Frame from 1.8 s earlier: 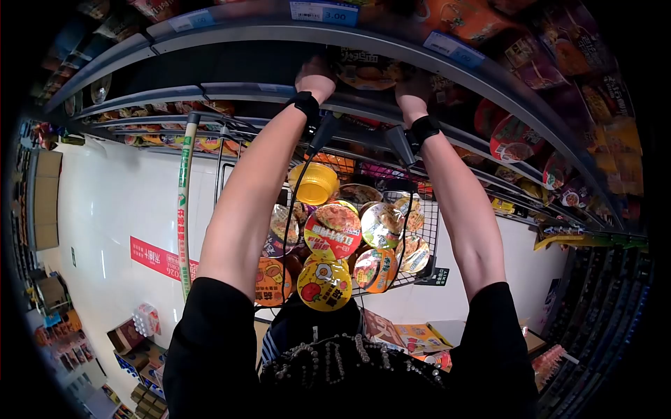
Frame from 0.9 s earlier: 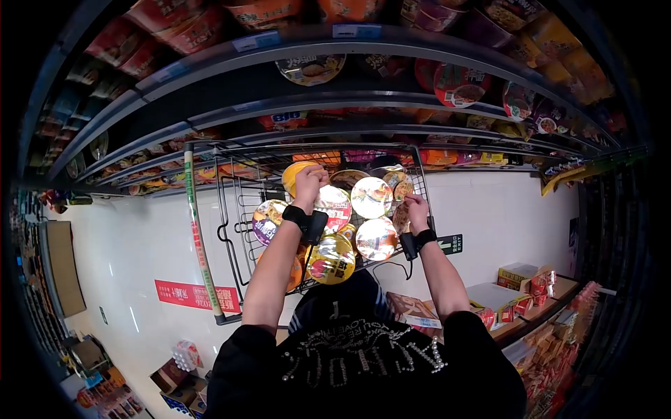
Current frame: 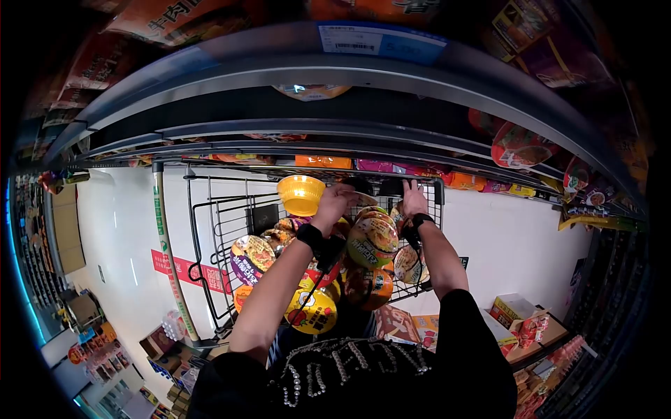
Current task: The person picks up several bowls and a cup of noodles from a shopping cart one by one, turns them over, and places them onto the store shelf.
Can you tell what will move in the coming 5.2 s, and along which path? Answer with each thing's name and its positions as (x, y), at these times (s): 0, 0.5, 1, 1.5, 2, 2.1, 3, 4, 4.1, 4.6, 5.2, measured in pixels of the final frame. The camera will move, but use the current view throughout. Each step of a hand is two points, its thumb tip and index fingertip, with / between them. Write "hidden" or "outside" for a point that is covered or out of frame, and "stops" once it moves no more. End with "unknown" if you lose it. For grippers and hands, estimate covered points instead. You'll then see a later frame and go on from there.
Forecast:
black noodle bowl with black and red lid: (392, 189) (388, 194) (407, 217) (349, 307) (302, 347) (293, 355) (304, 348) (315, 333) (316, 333) (359, 279) (426, 118)
left hand: (345, 196)/(355, 187) (342, 201)/(351, 194) (341, 212)/(349, 203) (330, 297)/(337, 273) (271, 322)/(282, 312) (257, 328)/(270, 321) (270, 318)/(283, 313) (279, 304)/(296, 297) (280, 303)/(297, 296) (344, 264)/(338, 236) (403, 116)/(398, 105)
right hand: (403, 203)/(406, 176) (401, 201)/(402, 180) (421, 215)/(435, 200) (359, 315)/(359, 297) (360, 334)/(331, 316) (352, 340)/(326, 323) (358, 336)/(337, 322) (370, 320)/(347, 308) (371, 322)/(348, 309) (381, 291)/(389, 258) (455, 141)/(455, 133)

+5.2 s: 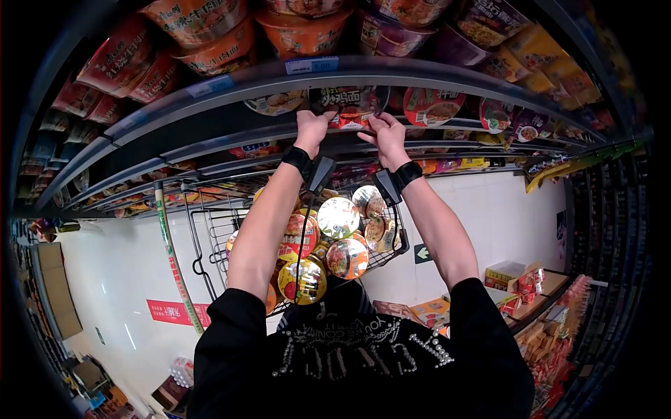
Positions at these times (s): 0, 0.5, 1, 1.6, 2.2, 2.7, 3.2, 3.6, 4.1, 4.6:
black noodle bowl with black and yellow lid: hidden hidden (315, 194) (315, 190) (319, 189) (319, 216) (314, 276) (290, 299) (295, 313) (288, 307)
left hand: (335, 107)/(332, 102) (332, 115)/(324, 117) (298, 178)/(299, 180) (301, 177)/(305, 178) (286, 177)/(291, 178) (307, 225)/(304, 215) (300, 275)/(306, 259) (274, 286)/(287, 275) (259, 295)/(271, 282) (254, 292)/(267, 278)
right hand: (373, 114)/(375, 111) (373, 121)/(369, 125) (346, 186)/(341, 184) (322, 199)/(322, 180) (340, 191)/(330, 173) (344, 220)/(353, 200) (333, 280)/(328, 268) (328, 283)/(312, 274) (344, 286)/(318, 276) unknown

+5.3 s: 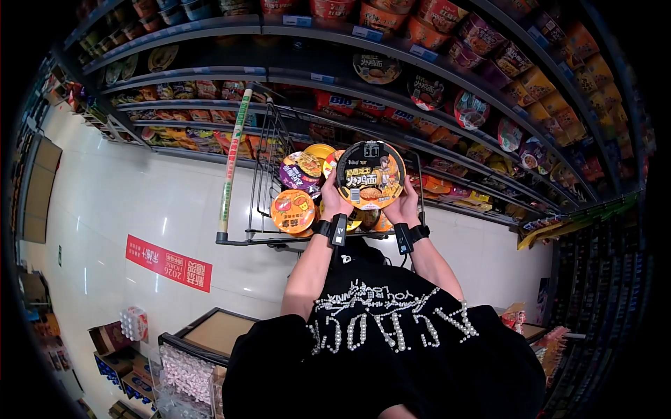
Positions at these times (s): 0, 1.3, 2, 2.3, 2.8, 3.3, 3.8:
black noodle bowl with black and yellow lid: (370, 175) (378, 80) (382, 76) stops
left hand: (333, 166)/(350, 159) (362, 78)/(359, 75) (365, 78)/(362, 81) (348, 107)/(348, 105) (348, 184)/(353, 180) (309, 189)/(314, 186) (257, 163)/(263, 161)
right hand: (408, 173)/(389, 167) (396, 88)/(396, 84) (398, 91)/(392, 95) (398, 144)/(391, 143) (408, 224)/(403, 221) (388, 209)/(384, 205) (345, 140)/(340, 138)

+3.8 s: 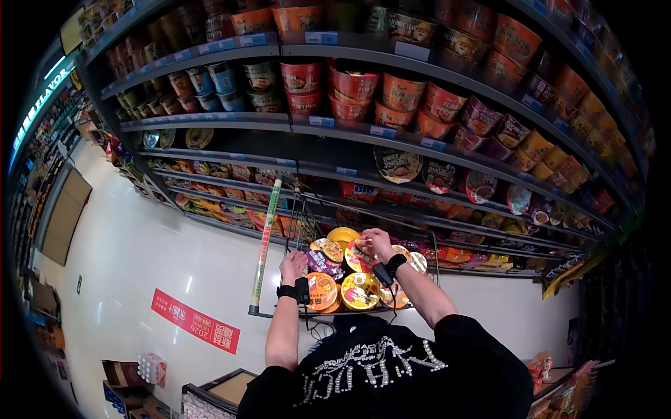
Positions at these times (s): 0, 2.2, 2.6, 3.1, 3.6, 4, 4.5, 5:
yellow noodle bowl with red lid: (343, 237) (292, 241) (281, 237) (273, 214) (293, 215) (316, 243) (324, 260) (312, 254)
left hand: (292, 251)/(296, 248) (257, 214)/(261, 214) (253, 216)/(256, 216) (251, 222)/(255, 221) (269, 211)/(274, 210) (291, 228)/(301, 228) (296, 255)/(303, 248) (280, 250)/(294, 244)
right hand: (368, 232)/(364, 230) (306, 235)/(300, 239) (290, 229)/(282, 232) (285, 210)/(275, 214) (308, 216)/(308, 206) (333, 233)/(330, 231) (341, 256)/(341, 250) (342, 250)/(332, 244)

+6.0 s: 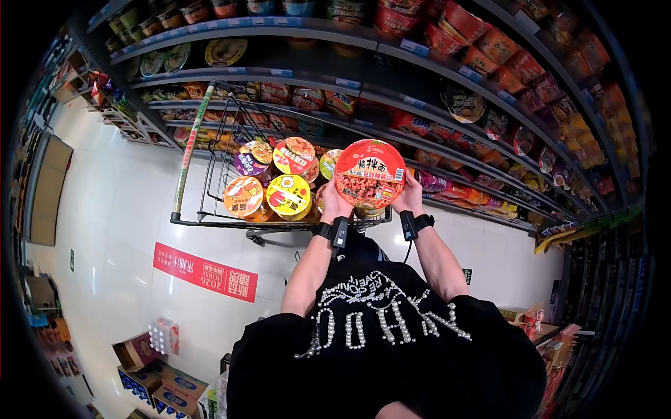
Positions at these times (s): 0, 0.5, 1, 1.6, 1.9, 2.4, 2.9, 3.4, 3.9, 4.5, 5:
yellow noodle bowl with red lid: (370, 174) (377, 166) (357, 121) (349, 62) stops
yellow noodle bowl with red lid: hidden hidden hidden (288, 157) (288, 157) (288, 157) (288, 157) (286, 156) (282, 161) (305, 117) (312, 141)
left hand: (335, 170)/(349, 161) (342, 161)/(357, 154) (333, 124)/(335, 119) (323, 64)/(317, 62) (322, 63)/(317, 61) (303, 88)/(305, 85) (272, 124)/(275, 125) (281, 133)/(279, 139) (270, 136)/(271, 141) (263, 113)/(265, 113) (272, 133)/(291, 131)
right hand: (408, 167)/(394, 161) (412, 168)/(402, 161) (378, 131)/(379, 122) (368, 66)/(374, 59) (366, 63)/(373, 57) (364, 102)/(365, 97) (340, 151)/(337, 148) (294, 145)/(297, 146) (288, 160)/(289, 152) (312, 116)/(319, 101) (315, 158)/(322, 147)

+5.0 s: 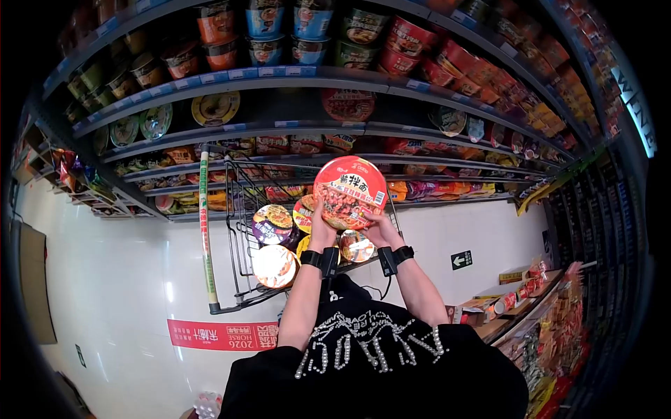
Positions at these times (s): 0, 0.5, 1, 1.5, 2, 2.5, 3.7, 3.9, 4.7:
yellow noodle bowl with red lid: (350, 193) (341, 209) (336, 206) (335, 204) (335, 206) (306, 142) (290, 103) stops
wire shopping cart: (306, 225) (306, 225) (306, 225) (306, 225) (306, 225) (306, 225) (306, 225) (304, 233) (316, 242)
left hand: (317, 195)/(330, 188) (299, 210)/(315, 197) (294, 209)/(311, 197) (293, 210)/(310, 198) (294, 211)/(310, 199) (276, 146)/(284, 141) (248, 150)/(241, 141) (225, 187)/(217, 176) (233, 252)/(212, 238)
right hand: (366, 209)/(364, 197) (379, 202)/(360, 196) (378, 201)/(359, 194) unknown

